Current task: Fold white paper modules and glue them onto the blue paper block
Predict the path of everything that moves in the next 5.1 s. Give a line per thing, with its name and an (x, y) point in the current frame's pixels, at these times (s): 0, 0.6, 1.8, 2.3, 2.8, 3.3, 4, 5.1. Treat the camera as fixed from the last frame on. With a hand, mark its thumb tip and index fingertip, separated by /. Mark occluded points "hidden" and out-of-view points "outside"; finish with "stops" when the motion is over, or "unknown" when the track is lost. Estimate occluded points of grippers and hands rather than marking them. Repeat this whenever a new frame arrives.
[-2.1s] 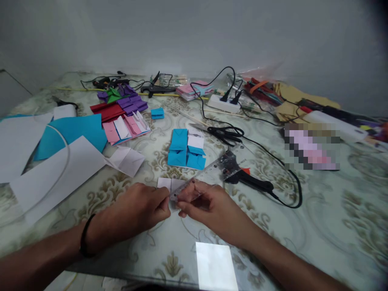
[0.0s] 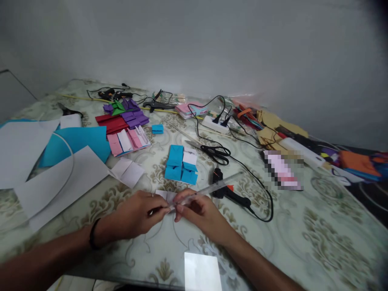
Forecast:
clear plastic ruler: (206, 190) (205, 182) (197, 169) (196, 174) (195, 176) (195, 177) (198, 181) (199, 183)
left hand: (166, 208)/(162, 219) (168, 213)/(162, 223) (180, 207)/(171, 223) (176, 201)/(170, 214) (181, 204)/(173, 214) (181, 207)/(171, 212) (182, 216)/(171, 217) (182, 214)/(167, 214)
right hand: (175, 205)/(175, 206) (173, 213)/(180, 211) (180, 203)/(182, 210) (186, 195)/(184, 202) (188, 193)/(187, 205) (187, 198)/(187, 209) (191, 197)/(185, 203) (191, 196)/(185, 199)

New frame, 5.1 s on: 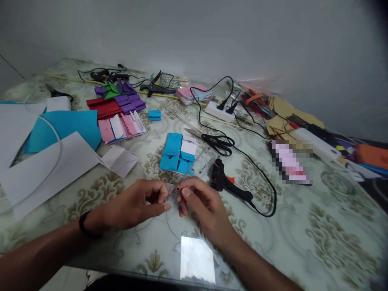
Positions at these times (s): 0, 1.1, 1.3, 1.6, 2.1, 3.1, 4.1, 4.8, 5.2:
clear plastic ruler: (194, 174) (184, 173) (176, 182) (175, 184) (175, 186) (172, 186) (172, 188) (161, 192) (161, 184)
folded white paper module: hidden (159, 188) (159, 186) (162, 189) (165, 189) (166, 192) (164, 198) (164, 199) (167, 195)
left hand: (173, 207)/(157, 206) (163, 193)/(168, 184) (164, 189)/(169, 186) (166, 189)/(170, 178) (167, 188)/(168, 180) (166, 183)/(170, 180) (170, 195)/(165, 200) (171, 197)/(169, 203) (170, 190)/(167, 197)
right hand: (184, 188)/(178, 191) (182, 181)/(180, 185) (177, 186)/(175, 183) (175, 187)/(173, 182) (175, 187)/(175, 183) (175, 187)/(176, 182) (172, 193)/(176, 203) (165, 205)/(180, 219) (168, 198)/(184, 216)

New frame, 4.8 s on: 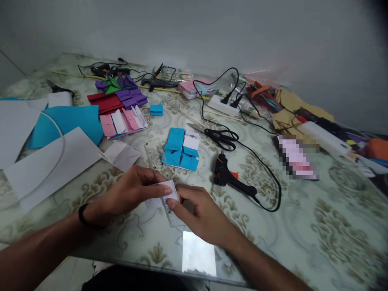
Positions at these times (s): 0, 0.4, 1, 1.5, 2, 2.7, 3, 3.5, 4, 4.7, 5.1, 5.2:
clear plastic ruler: (162, 186) (162, 178) (163, 175) (175, 175) (195, 164) (196, 170) (197, 169) (196, 167) (197, 165) (199, 171) stops
folded white paper module: (166, 193) (169, 189) (170, 186) (166, 183) (160, 174) (167, 177) (167, 177) (169, 178) (170, 179) (168, 181) (168, 181) (164, 177)
left hand: (173, 191)/(171, 197) (172, 184)/(169, 191) (171, 182)/(163, 197) (174, 183)/(171, 195) (165, 172)/(160, 173) (171, 177)/(171, 179) (173, 181)/(173, 181) (173, 180)/(177, 188) (172, 180)/(182, 187) (176, 192)/(176, 193) (174, 184)/(176, 190) (170, 177)/(170, 186)
right hand: (167, 199)/(183, 212) (170, 192)/(187, 209) (171, 188)/(186, 201) (179, 179)/(180, 193) (187, 176)/(191, 179) (176, 181)/(178, 181) (177, 180)/(179, 186) (177, 180)/(175, 182) (181, 176)/(179, 189) (175, 185)/(174, 193) (176, 183)/(176, 184) (180, 179)/(181, 179)

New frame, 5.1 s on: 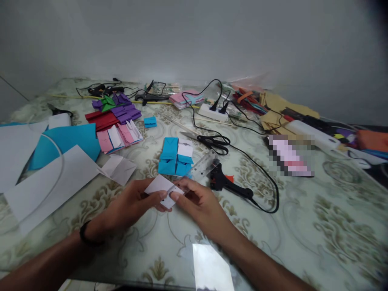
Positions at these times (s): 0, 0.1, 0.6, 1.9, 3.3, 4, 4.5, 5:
clear plastic ruler: (193, 175) (191, 177) (161, 203) (164, 242) stops
folded white paper module: (164, 191) (159, 188) (127, 157) (136, 170) (131, 186) (128, 200) stops
black hot glue gun: (226, 182) (226, 182) (226, 182) (216, 184) (186, 168) (179, 172) (175, 172) (172, 173)
left hand: (169, 194)/(172, 200) (165, 188)/(166, 196) (131, 157)/(129, 167) (145, 171)/(140, 170) (136, 182)/(141, 185) (136, 173)/(132, 183) (137, 197)/(152, 191) (136, 199)/(153, 198)
right hand: (171, 193)/(171, 194) (174, 188)/(176, 189) (158, 212)/(157, 201) (209, 193)/(203, 180) (182, 175)/(188, 181) (176, 178)/(185, 186) (173, 178)/(173, 180) (168, 179)/(173, 183)

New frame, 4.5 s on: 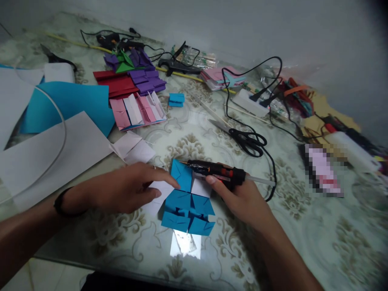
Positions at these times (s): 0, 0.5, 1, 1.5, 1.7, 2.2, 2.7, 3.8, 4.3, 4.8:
black hot glue gun: (216, 171) (208, 170) (208, 171) (221, 173) (226, 173) (229, 175) (234, 177) (231, 192) (232, 195) (214, 173)
left hand: (162, 192)/(179, 187) (159, 192)/(180, 195) (159, 192)/(178, 197) (160, 193)/(179, 196) (160, 193)/(179, 195) (160, 193)/(180, 192) (159, 193)/(179, 191) (159, 191)/(178, 195) (152, 190)/(173, 197) (146, 207)/(174, 221)
right hand: (205, 175)/(200, 175) (197, 174)/(198, 178) (198, 174)/(198, 178) (207, 176)/(209, 182) (210, 178)/(214, 183) (215, 178)/(217, 185) (219, 182)/(218, 185) (219, 198)/(215, 200) (220, 197)/(226, 205) (202, 177)/(204, 183)

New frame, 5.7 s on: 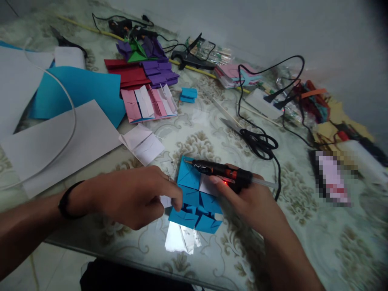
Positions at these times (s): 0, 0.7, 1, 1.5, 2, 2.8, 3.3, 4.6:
black hot glue gun: (222, 171) (225, 185) (224, 189) (222, 192) (241, 195) (245, 187) (228, 173) (243, 183)
right hand: (210, 175)/(211, 180) (212, 185)/(211, 187) (213, 189)/(211, 190) (212, 194)/(212, 196) (228, 196)/(240, 209) (232, 190)/(234, 198) (214, 175)/(218, 182) (230, 185)/(232, 188)

